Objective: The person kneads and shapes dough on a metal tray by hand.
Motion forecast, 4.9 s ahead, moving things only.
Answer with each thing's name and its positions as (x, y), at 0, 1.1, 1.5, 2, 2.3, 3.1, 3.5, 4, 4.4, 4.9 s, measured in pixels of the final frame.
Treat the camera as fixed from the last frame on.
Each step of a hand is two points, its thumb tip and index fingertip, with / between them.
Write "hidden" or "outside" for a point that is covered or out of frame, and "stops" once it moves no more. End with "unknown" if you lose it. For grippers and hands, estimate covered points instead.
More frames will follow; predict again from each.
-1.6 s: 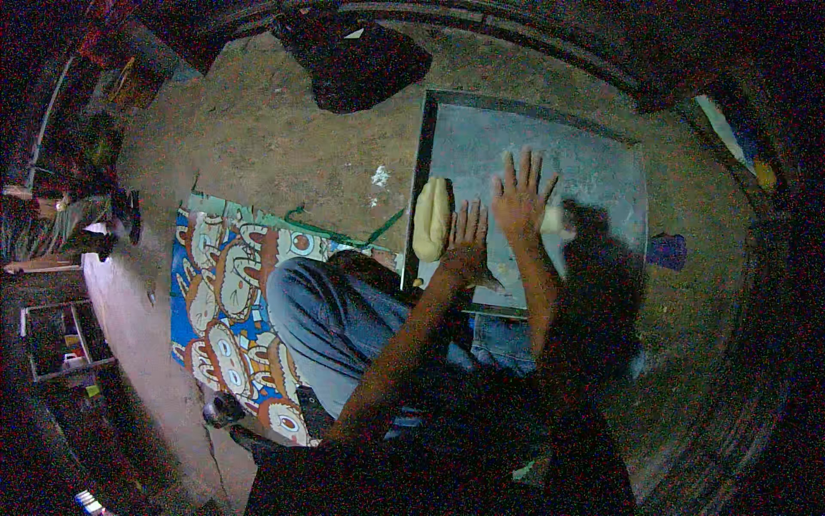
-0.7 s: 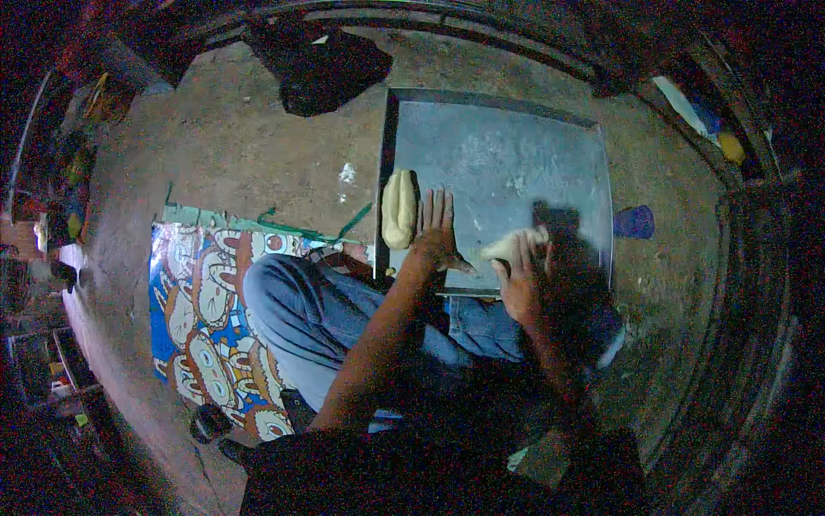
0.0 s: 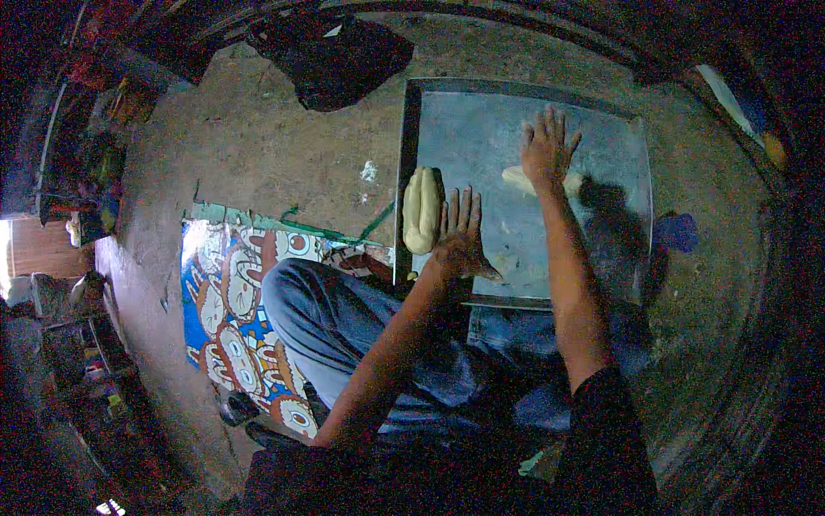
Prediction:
small pale dough roll: (541, 182) (544, 193) (543, 207) (547, 249) (552, 222) (540, 258) (548, 250) (548, 200) (553, 238) (555, 248)
right hand: (526, 128)/(541, 115) (537, 136)/(555, 115) (539, 176)/(553, 159) (542, 264)/(565, 238) (561, 185)/(575, 164) (526, 277)/(543, 246) (503, 215)/(542, 197) (514, 138)/(533, 118) (505, 225)/(522, 201) (506, 239)/(527, 209)

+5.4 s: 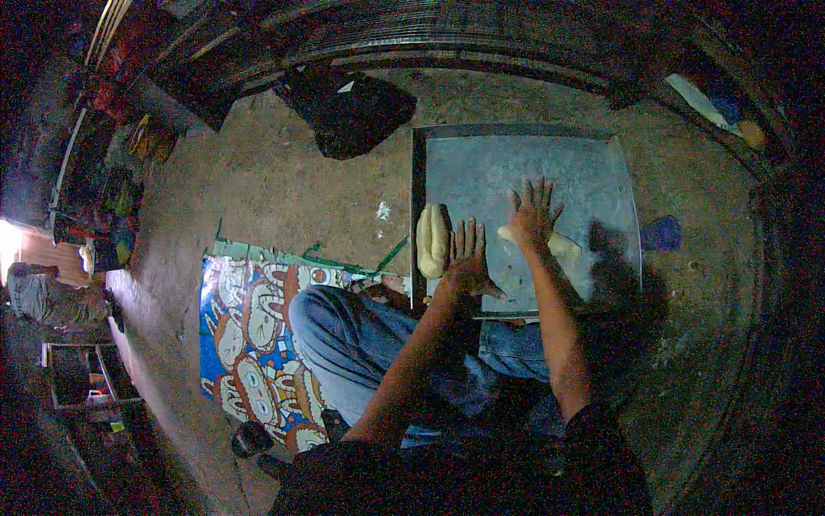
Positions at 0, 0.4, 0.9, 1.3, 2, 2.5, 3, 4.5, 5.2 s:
small pale dough roll: (541, 241) (539, 265) (538, 269) (567, 244) (518, 267) (532, 251) (544, 255) (535, 257) (535, 265)
large folded pale dough piece: (432, 240) (432, 240) (424, 249) (398, 245) (506, 273) (526, 259) (463, 222) (584, 270) (557, 250)
left hand: (500, 298)/(476, 224) (492, 291)/(475, 223) (435, 221)/(422, 196) (411, 222)/(412, 200) (493, 262)/(494, 237) (500, 233)/(496, 220) (431, 175)/(444, 171) (541, 171)/(561, 192) (535, 272)/(518, 221)
right hand: (510, 196)/(527, 181) (517, 282)/(520, 257) (522, 287)/(525, 261) (576, 231)/(586, 226) (501, 267)/(517, 227) (518, 249)/(539, 219) (549, 233)/(556, 220) (530, 267)/(523, 234) (541, 246)/(516, 232)

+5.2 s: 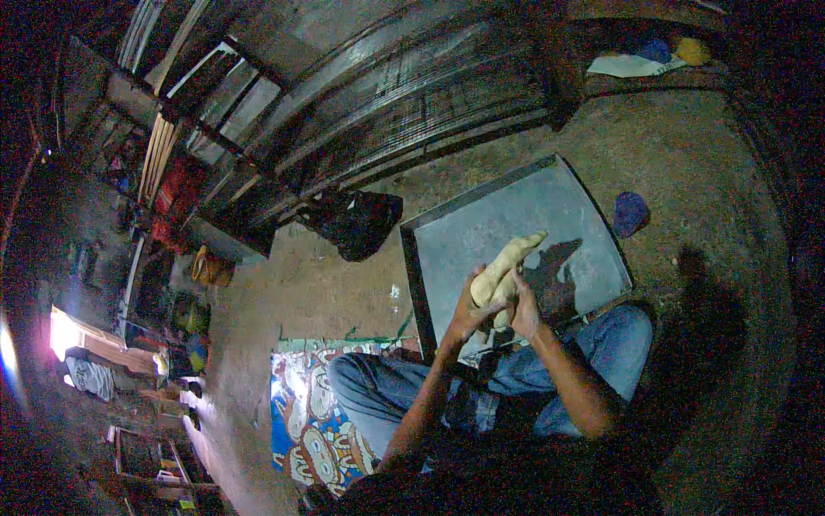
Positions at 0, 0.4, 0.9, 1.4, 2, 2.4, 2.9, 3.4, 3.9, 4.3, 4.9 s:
large folded pale dough piece: (498, 276) (484, 273) (489, 295) (497, 295) (506, 289) (507, 284) (463, 288) (472, 322) (507, 300) (500, 292) (497, 304)
left hand: (495, 301)/(477, 267) (491, 304)/(473, 272) (476, 314)/(479, 264) (485, 267)/(479, 263) (520, 305)/(490, 274) (483, 312)/(468, 295) (427, 277)/(425, 263) (420, 293)/(448, 288) (469, 284)/(472, 270) (481, 306)/(475, 296) (486, 319)/(482, 305)
right hand: (506, 280)/(489, 277) (499, 277)/(503, 272) (495, 323)/(488, 286) (512, 278)/(503, 276) (526, 266)/(512, 261) (528, 260)/(516, 253) (479, 293)/(491, 269) (486, 338)/(500, 285) (512, 291)/(519, 278) (485, 287)/(506, 260) (473, 271)/(483, 245)

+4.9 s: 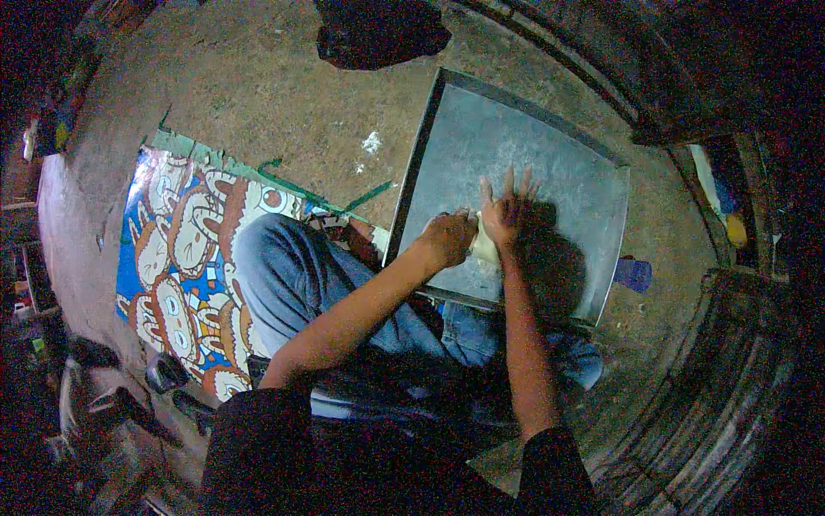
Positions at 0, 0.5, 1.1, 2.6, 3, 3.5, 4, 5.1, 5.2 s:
large folded pale dough piece: (487, 240) (500, 222) (496, 238) (538, 242) (521, 244) (548, 249) (524, 248) (514, 236) (516, 237)
left hand: (466, 248)/(471, 228) (470, 240)/(470, 227) (475, 232)/(511, 207) (539, 229)/(516, 234) (534, 251)/(505, 235) (524, 246)/(515, 189) (519, 242)/(512, 210) (556, 257)/(545, 218) (557, 248)/(544, 210)
right hand: (485, 183)/(514, 166) (530, 172)/(553, 163) (483, 246)/(519, 212) (501, 274)/(585, 216) (488, 262)/(534, 214) (541, 257)/(558, 221) (527, 268)/(564, 220) (528, 230)/(521, 211) (529, 231)/(524, 212)

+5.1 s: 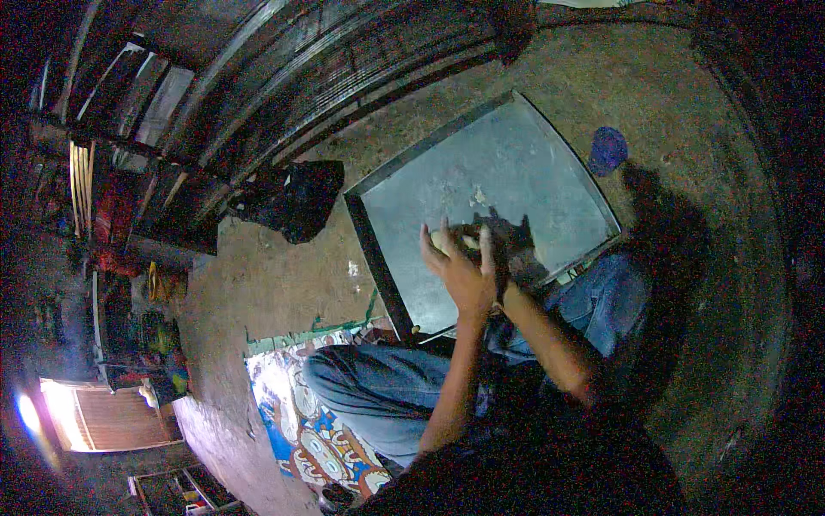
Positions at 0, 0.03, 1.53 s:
large folded pale dough piece: (462, 248) (465, 247) (459, 266)
left hand: (484, 235)/(442, 223) (479, 228)/(441, 218) (436, 234)/(406, 213)
right hand: (487, 228)/(474, 220) (487, 228)/(476, 218) (470, 226)/(454, 224)

